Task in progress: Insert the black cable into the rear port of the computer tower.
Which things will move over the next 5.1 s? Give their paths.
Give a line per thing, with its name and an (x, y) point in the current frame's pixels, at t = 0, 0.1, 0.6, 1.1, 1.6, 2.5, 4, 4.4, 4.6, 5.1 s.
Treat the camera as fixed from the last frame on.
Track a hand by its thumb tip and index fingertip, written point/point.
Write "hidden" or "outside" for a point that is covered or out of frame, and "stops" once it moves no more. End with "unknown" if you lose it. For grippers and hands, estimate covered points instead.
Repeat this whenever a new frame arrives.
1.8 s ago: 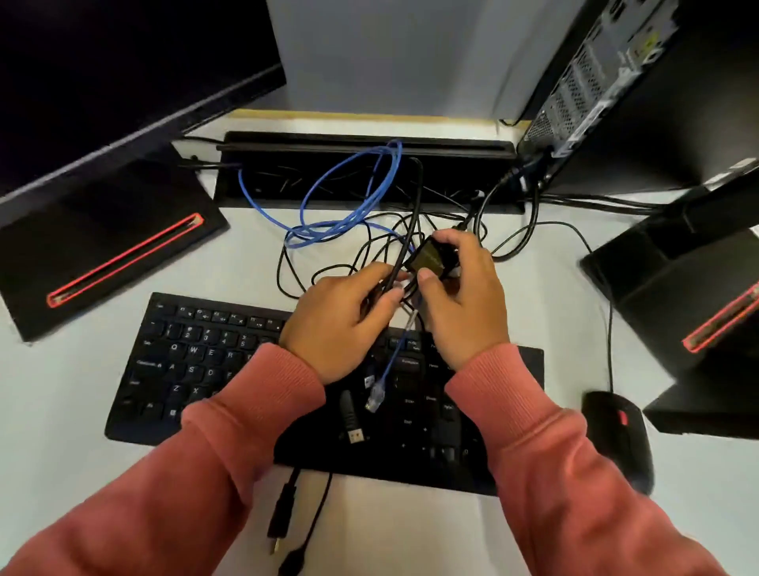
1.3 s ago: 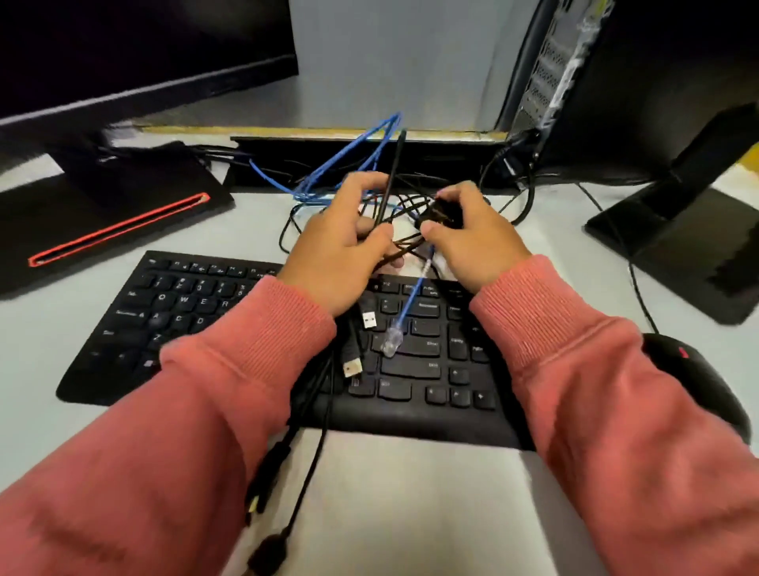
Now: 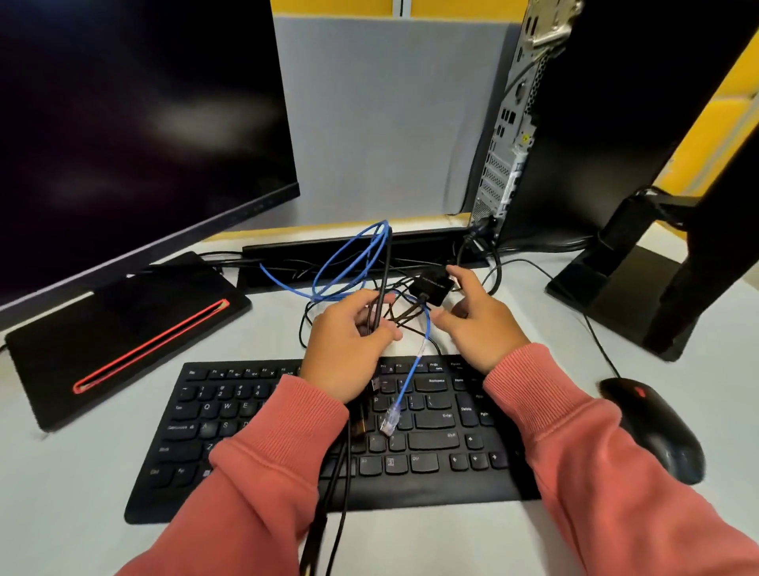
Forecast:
black display adapter cable: (432, 285) (434, 285) (440, 277) (444, 234) (471, 222) (447, 240) (459, 219) (463, 207) (465, 212) (464, 201)
blue ethernet cable: (350, 271) (350, 271) (350, 271) (427, 297) (427, 300) (430, 309) stops
thick black HDMI cable: (379, 297) (384, 297) (397, 300) (377, 322) (361, 338) (393, 329) (395, 303) stops
left hand: (390, 325)/(397, 301) (393, 326)/(400, 300) (419, 317)/(427, 267) (413, 242)/(427, 222) (397, 260)/(414, 217) (441, 259)/(455, 229) (456, 188)/(451, 163) (472, 147)/(481, 125) (468, 139)/(486, 122) (447, 133)/(468, 126)
right hand: (431, 308)/(443, 264) (430, 309)/(446, 264) (437, 298)/(442, 259) (454, 227)/(453, 221) (476, 218)/(482, 237) (450, 228)/(450, 226) (452, 254)/(464, 186) (443, 226)/(443, 200) (452, 227)/(444, 210) (459, 215)/(448, 207)

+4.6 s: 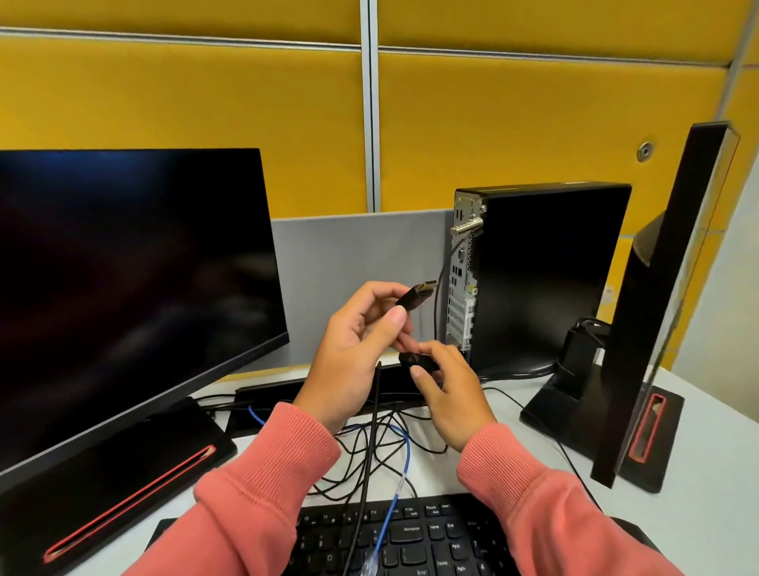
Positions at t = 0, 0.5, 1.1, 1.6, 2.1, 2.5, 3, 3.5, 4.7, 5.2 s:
black display adapter cable: (415, 356) (412, 347) (383, 326) (374, 330) (403, 326) (415, 317) (407, 329) (410, 316) (411, 304) (410, 303)
left hand: (400, 308)/(412, 296) (381, 309)/(400, 300) (376, 267)/(384, 260) (389, 264)/(395, 266) (424, 256)/(430, 252) (429, 252)/(438, 238) (430, 266)/(436, 262) (426, 246)/(431, 239) (428, 240)/(427, 230) (431, 232)/(437, 225)
right hand: (413, 365)/(405, 351) (418, 354)/(408, 348) (475, 273)/(461, 263) (483, 199)/(476, 194) (489, 200)/(485, 190) stops

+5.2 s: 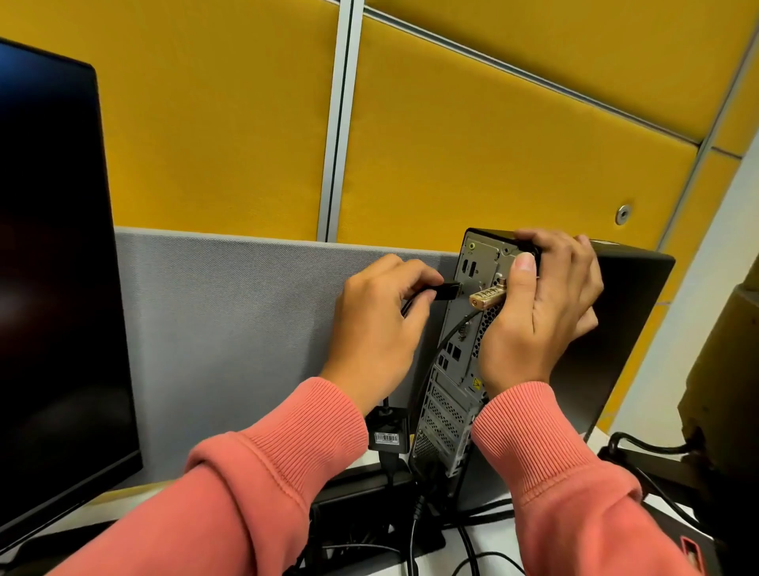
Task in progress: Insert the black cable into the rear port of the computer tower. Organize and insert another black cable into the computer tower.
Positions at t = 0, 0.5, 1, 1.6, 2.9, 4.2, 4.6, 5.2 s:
black display adapter cable: (385, 410) (389, 411) (389, 408) (390, 406) (393, 424) stops
thin black USB mouse cable: outside outside outside outside outside outside outside (386, 537)
thick black HDMI cable: outside outside outside outside outside outside (225, 506) (241, 499)
left hand: (428, 289)/(438, 280) (433, 293)/(439, 275) (433, 292)/(438, 275) (427, 302)/(441, 271) outside outside outside outside
right hand: (532, 260)/(521, 236) (531, 261)/(520, 238) (532, 260)/(520, 237) (526, 261)/(518, 239) outside outside outside outside

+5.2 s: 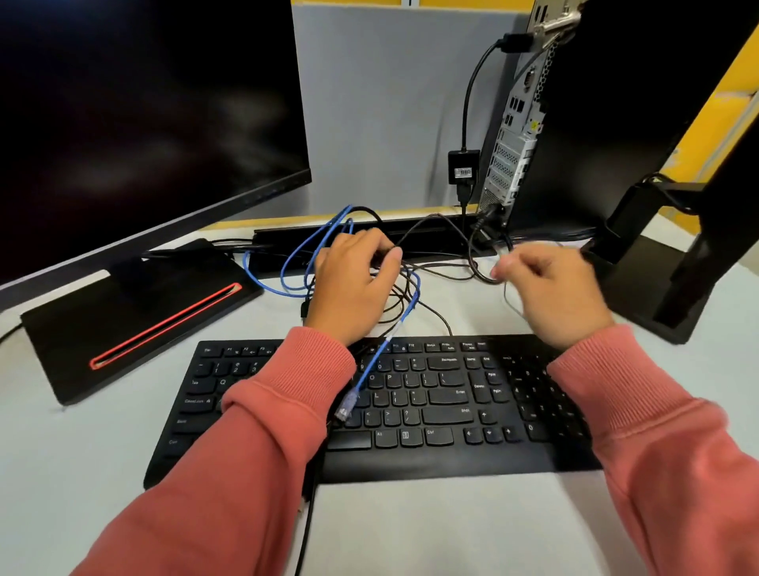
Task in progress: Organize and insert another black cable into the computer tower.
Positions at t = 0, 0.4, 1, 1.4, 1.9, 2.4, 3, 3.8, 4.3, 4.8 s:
thin black USB mouse cable: (457, 232) (451, 235) (446, 207) (474, 188) (471, 200) (461, 215) (466, 231) (532, 91) (515, 181) (500, 168)
blue ethernet cable: (314, 255) (311, 257) (384, 305) (413, 269) (485, 183) (430, 227) (420, 265) (466, 287) stops
thick black HDMI cable: (365, 214) (362, 214) (372, 320) (418, 308) (457, 260) (477, 243) (482, 252) (374, 307) stops
left hand: (395, 251)/(393, 265) (400, 247)/(403, 259) (429, 195)/(439, 203) (427, 166)/(436, 175) (452, 205)/(450, 187) (442, 393)/(468, 248) (383, 315)/(442, 229) (411, 312)/(424, 251) (468, 245)/(471, 247) (445, 211)/(450, 236)
right hand: (502, 259)/(491, 276) (437, 273)/(433, 245) (372, 269)/(397, 278) (404, 245)/(417, 251) (454, 204)/(444, 192) (464, 228)/(457, 232) (460, 249)/(473, 264) (561, 117)/(517, 131) (540, 188)/(524, 210) (525, 231)/(525, 168)

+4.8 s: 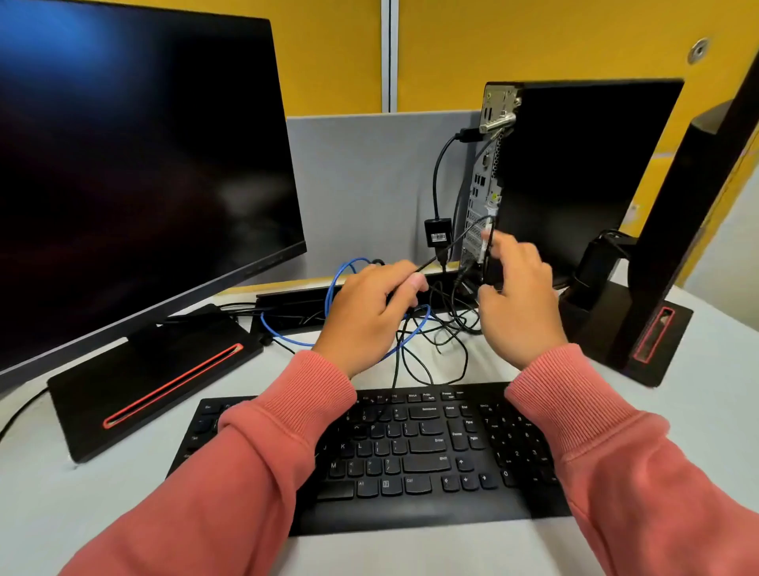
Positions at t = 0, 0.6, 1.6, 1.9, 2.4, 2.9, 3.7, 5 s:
thin black USB mouse cable: (457, 238) (465, 255) (443, 267) (447, 240) (441, 217) (517, 148) (471, 209) (433, 208)
left hand: (411, 275)/(419, 296) (417, 305)/(405, 320) (425, 298)/(422, 297) (404, 262)/(417, 273) (426, 220)/(430, 234) (404, 235)/(411, 258) (437, 238)/(445, 228) (422, 196)/(430, 186)
right hand: (485, 288)/(480, 236) (477, 245)/(469, 262) (467, 252)/(464, 278) (499, 234)/(476, 249) (459, 225)/(448, 256) (556, 169)/(520, 182) (519, 172)/(491, 207) (455, 218)/(444, 170)

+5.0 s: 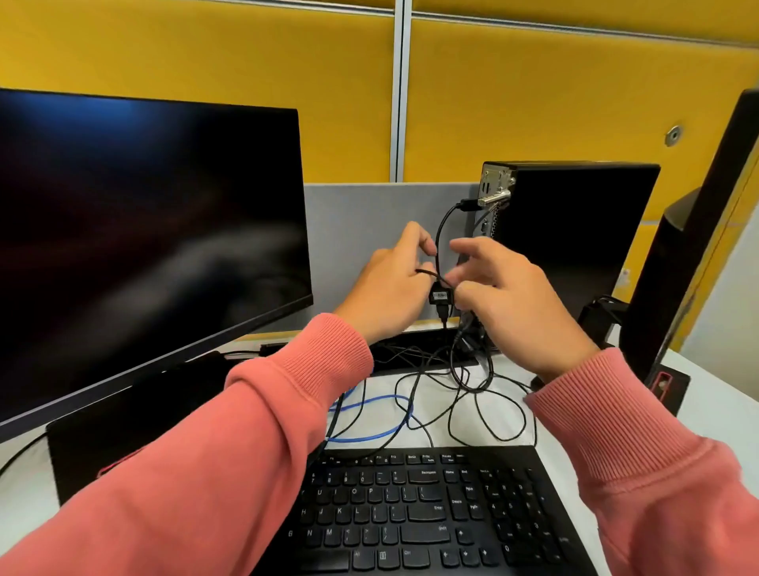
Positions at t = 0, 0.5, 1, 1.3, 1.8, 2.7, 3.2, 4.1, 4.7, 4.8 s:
thin black USB mouse cable: (435, 276) (455, 253) (448, 254) (481, 248) (441, 261) (414, 293) (436, 330) (429, 329) (451, 351) (450, 352)
left hand: (426, 264)/(433, 254) (408, 282)/(412, 298) (441, 281)/(425, 298) (424, 286)/(416, 307) (373, 293)/(385, 305) (379, 291)/(396, 289) (414, 317)/(431, 323) (397, 290)/(379, 266) (428, 320)/(433, 304) (424, 320)/(430, 304)
right hand: (455, 287)/(446, 243) (505, 262)/(480, 272) (441, 249)/(449, 292) (508, 222)/(464, 226) (485, 231)/(468, 205) (513, 392)/(504, 389) (451, 340)/(436, 307) (448, 364)/(449, 377) (450, 371)/(453, 382) (450, 369)/(452, 382)

